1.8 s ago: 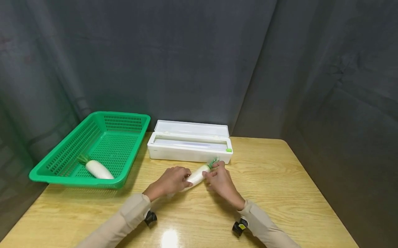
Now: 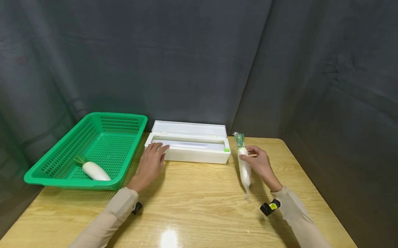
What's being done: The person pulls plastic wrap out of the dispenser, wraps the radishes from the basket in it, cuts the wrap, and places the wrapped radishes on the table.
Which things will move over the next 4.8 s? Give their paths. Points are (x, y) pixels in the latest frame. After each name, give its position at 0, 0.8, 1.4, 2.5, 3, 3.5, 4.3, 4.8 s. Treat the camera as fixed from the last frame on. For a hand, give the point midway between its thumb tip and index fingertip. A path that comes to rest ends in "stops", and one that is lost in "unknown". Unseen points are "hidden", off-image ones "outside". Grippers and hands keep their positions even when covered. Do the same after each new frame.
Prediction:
plastic-wrapped white radish: (244, 166) (248, 158) (245, 157) (238, 152) stops
left hand: (167, 151) (166, 151) (166, 151) (168, 147) (169, 144) (170, 146) (171, 143) (173, 142)
right hand: (246, 154) (247, 148) (245, 147) (224, 142) (211, 149) (210, 151) (215, 145) (214, 143)

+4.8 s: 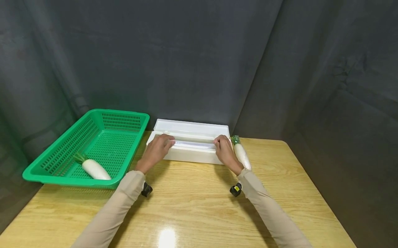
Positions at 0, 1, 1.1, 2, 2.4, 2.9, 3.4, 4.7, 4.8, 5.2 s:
left hand: (175, 141) (176, 142) (177, 142) (177, 142) (174, 143) (171, 138) (171, 136) (167, 133) stops
right hand: (217, 143) (216, 142) (217, 142) (216, 146) (216, 143) (218, 147) (222, 142) (226, 140) stops

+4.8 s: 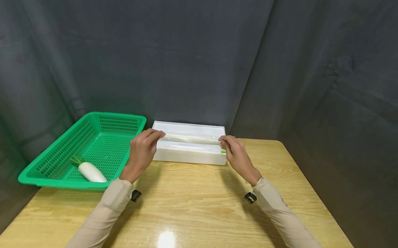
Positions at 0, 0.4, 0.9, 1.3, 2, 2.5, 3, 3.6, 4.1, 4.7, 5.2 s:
left hand: (164, 135) (163, 135) (161, 132) (160, 128) (158, 126) (157, 127) (157, 127) (155, 129) (154, 128) (152, 128) (152, 132)
right hand: (223, 142) (223, 143) (223, 143) (223, 140) (225, 136) (227, 135) (227, 135) (229, 136) (230, 135) (231, 134) (228, 139)

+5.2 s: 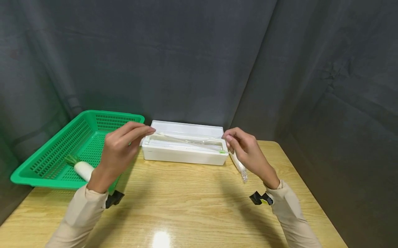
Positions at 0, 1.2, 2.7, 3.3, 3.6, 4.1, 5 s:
clear plastic wrap sheet: (188, 141) (184, 184) stops
left hand: (151, 132) (152, 207) (154, 216) (162, 204) (162, 198) (164, 182) (153, 164)
right hand: (227, 140) (217, 201) (214, 214) (211, 195) (212, 179) (216, 164) (223, 151)

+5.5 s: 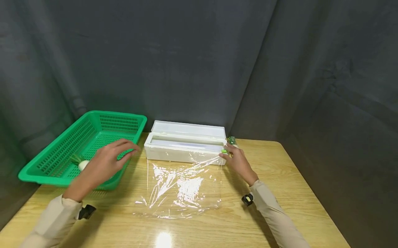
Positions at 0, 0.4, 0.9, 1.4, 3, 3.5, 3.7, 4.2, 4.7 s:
white radish with green top: (84, 165) (84, 165) (84, 165) (84, 165) (97, 173) (98, 174) (99, 170) (100, 161) (105, 155)
left hand: (137, 154) (121, 145) (111, 147) (105, 149) (91, 176) (91, 177) unknown

